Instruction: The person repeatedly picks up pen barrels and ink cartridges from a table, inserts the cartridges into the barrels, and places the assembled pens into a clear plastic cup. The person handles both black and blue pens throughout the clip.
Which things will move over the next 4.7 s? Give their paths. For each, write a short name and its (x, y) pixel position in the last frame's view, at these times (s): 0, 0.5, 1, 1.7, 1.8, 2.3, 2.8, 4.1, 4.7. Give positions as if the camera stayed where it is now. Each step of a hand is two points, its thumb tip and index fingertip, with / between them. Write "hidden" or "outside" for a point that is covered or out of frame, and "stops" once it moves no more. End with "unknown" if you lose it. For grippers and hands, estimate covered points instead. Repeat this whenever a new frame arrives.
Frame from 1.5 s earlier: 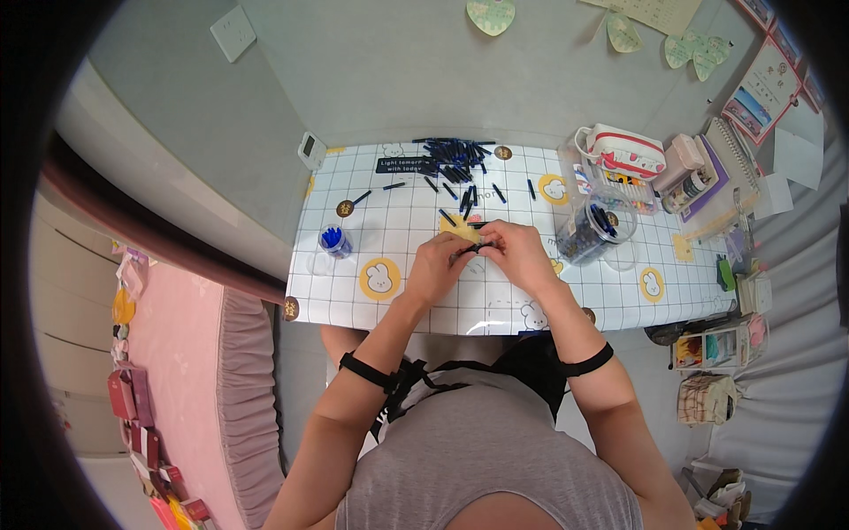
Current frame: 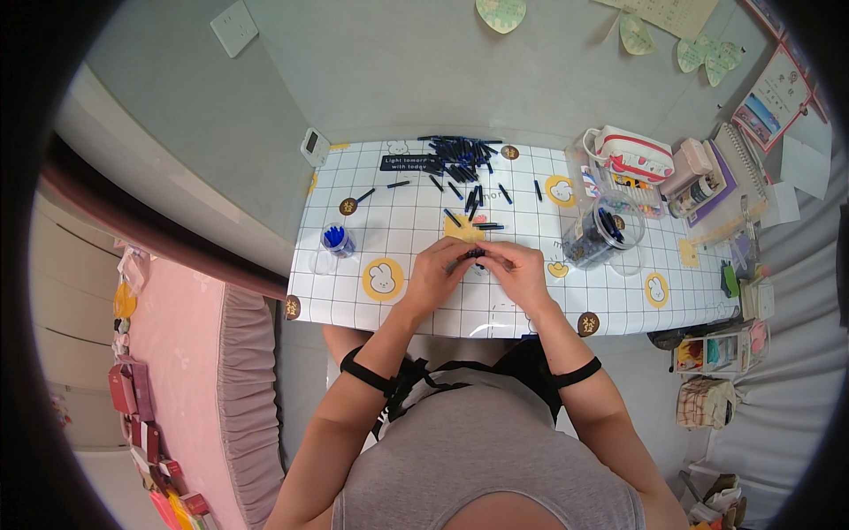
bunch of dark ink cartridges: (475, 253) (478, 254) (476, 256) (479, 263) (474, 268) (387, 256) (609, 221) hidden hidden
dark ink cartridge: (452, 217) (452, 217) (452, 217) (452, 217) (452, 217) (452, 217) (452, 217) (458, 235) (467, 247)
dark ink cartridge: (487, 224) (487, 224) (487, 224) (487, 224) (487, 224) (487, 224) (487, 224) (487, 224) (473, 235)
left hand: (472, 262)/(475, 247) (473, 264)/(478, 247) (473, 265)/(473, 247) (471, 272)/(476, 260) (464, 274)/(469, 262) (384, 263)/(382, 248) (590, 226)/(601, 210) (451, 239)/(456, 228) (459, 252)/(460, 245)
right hand: (481, 262)/(479, 241) (480, 263)/(482, 241) (478, 264)/(481, 244) (483, 265)/(482, 252) (477, 269)/(475, 256) (395, 259)/(392, 246) (598, 227)/(607, 208) (489, 235)/(491, 218) (491, 240)/(488, 229)

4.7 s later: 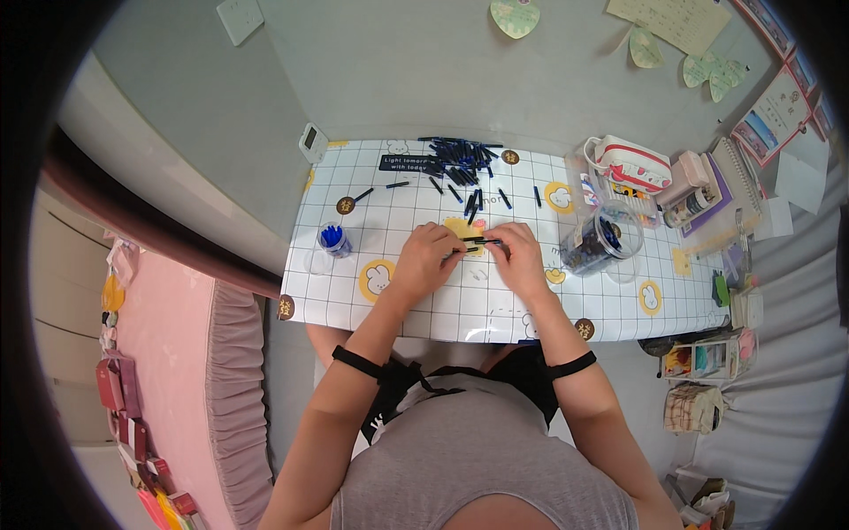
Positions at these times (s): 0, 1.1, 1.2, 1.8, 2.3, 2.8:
dark ink cartridge: (466, 250) (455, 246) (452, 247) (457, 235) (461, 252) (463, 253)
dark ink cartridge: (472, 238) (457, 245) (453, 245) (457, 232) (463, 250) (466, 252)
dark ink cartridge: (492, 242) (513, 218) (513, 207) (489, 224) (469, 252) (471, 256)
dark ink cartridge: (504, 199) (504, 199) (504, 199) (485, 222) (470, 249) (472, 253)
right hand: (489, 245)/(486, 233) (512, 223)/(510, 212) (513, 211)/(512, 201) (491, 231)/(489, 222) (469, 256)/(469, 246) (464, 261)/(469, 249)

